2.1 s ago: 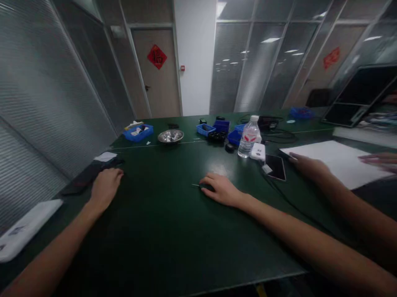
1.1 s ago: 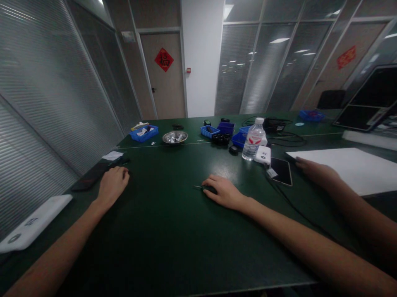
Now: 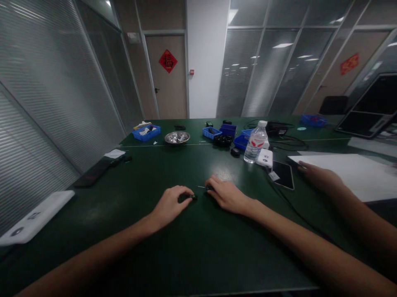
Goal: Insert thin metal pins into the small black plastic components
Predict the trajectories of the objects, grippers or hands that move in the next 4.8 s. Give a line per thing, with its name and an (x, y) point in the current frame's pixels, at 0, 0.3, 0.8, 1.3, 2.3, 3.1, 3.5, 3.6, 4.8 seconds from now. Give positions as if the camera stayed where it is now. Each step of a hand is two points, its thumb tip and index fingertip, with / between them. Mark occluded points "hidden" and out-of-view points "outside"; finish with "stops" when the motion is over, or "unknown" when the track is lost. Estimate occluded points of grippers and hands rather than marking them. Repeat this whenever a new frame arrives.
thin metal pin tool: (202, 187) (204, 197) (200, 200) (200, 201) (198, 200) (202, 198) (206, 194) (206, 193) (204, 191)
small black plastic component: (190, 197) (190, 199) (191, 201) (194, 202) (195, 201) (195, 203) (191, 207) (191, 207) (120, 175)
left hand: (188, 199)/(191, 195) (191, 204)/(194, 192) (193, 203)/(197, 200) (192, 204)/(200, 200) (193, 203)/(199, 197) (197, 209)/(202, 196) (190, 212)/(192, 206) (189, 213)/(191, 204) (120, 173)/(121, 173)
right hand: (209, 193)/(207, 189) (208, 199)/(208, 198) (206, 203)/(204, 201) (205, 204)/(204, 202) (204, 202)/(203, 202) (206, 201)/(206, 200) (211, 195)/(208, 194) stops

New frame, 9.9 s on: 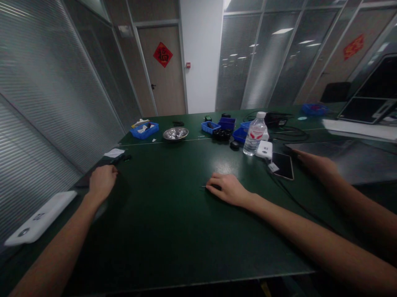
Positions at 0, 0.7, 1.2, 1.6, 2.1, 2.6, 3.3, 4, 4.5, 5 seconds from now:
thin metal pin tool: (203, 186) (204, 187) (203, 189) (202, 192) (202, 192) (201, 192) (202, 195) (202, 191) (205, 191) (205, 187)
small black plastic component: hidden hidden (186, 189) (195, 194) (194, 194) (197, 195) (198, 197) (196, 194) (199, 196) (194, 196)
left hand: (117, 173)/(117, 175) (117, 173)/(116, 174) (185, 190)/(187, 181) (198, 199)/(200, 195) (197, 197)/(201, 193) (196, 197)/(201, 196) (197, 199)/(202, 198) (198, 200)/(204, 192) (196, 196)/(203, 188) (196, 202)/(198, 197)
right hand: (209, 188)/(207, 187) (209, 188)/(207, 188) (208, 191)/(207, 190) (208, 194)/(207, 193) (208, 194)/(208, 194) (207, 195)/(206, 195) (206, 197)/(206, 197) (206, 195)/(204, 194) (210, 193)/(208, 192) (210, 190)/(207, 189)

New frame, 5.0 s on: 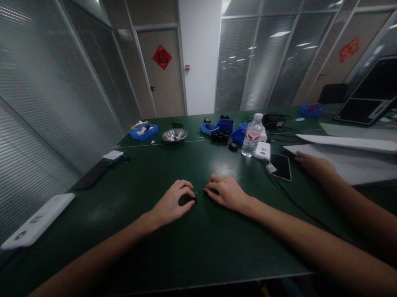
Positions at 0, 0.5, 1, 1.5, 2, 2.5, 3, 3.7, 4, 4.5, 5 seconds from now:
left hand: (194, 203)/(196, 198) (188, 195)/(192, 195) (188, 198)/(197, 193) (190, 197)/(197, 193) (191, 197)/(200, 192) (190, 196)/(196, 193) (188, 189)/(192, 192) (187, 199)/(197, 192) (184, 193)/(193, 189) (196, 202)/(204, 198) (135, 178)/(138, 175)

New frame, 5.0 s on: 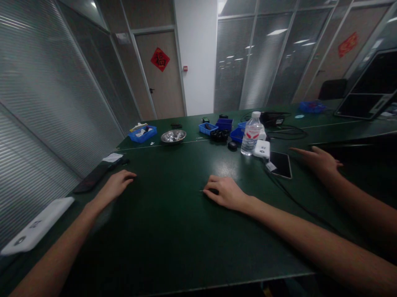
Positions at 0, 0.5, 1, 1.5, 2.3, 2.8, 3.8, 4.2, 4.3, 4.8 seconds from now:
left hand: (134, 180)/(137, 177) (118, 180)/(118, 177) (117, 179)/(119, 177) (113, 179)/(117, 177) (112, 178)/(116, 177) stops

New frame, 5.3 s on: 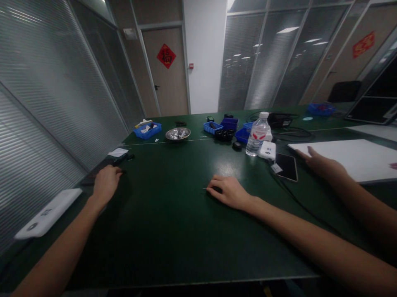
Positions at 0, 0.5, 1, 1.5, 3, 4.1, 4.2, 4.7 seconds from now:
small black plastic component: (123, 172) (123, 171) (151, 173) (197, 193) (196, 193) (193, 192) (190, 190) hidden
left hand: (121, 172)/(122, 172) (121, 173)/(122, 173) (147, 176)/(150, 174) (198, 198)/(201, 193) (198, 197)/(202, 192) (194, 197)/(197, 192) (190, 194)/(194, 190) (130, 174)/(131, 171)

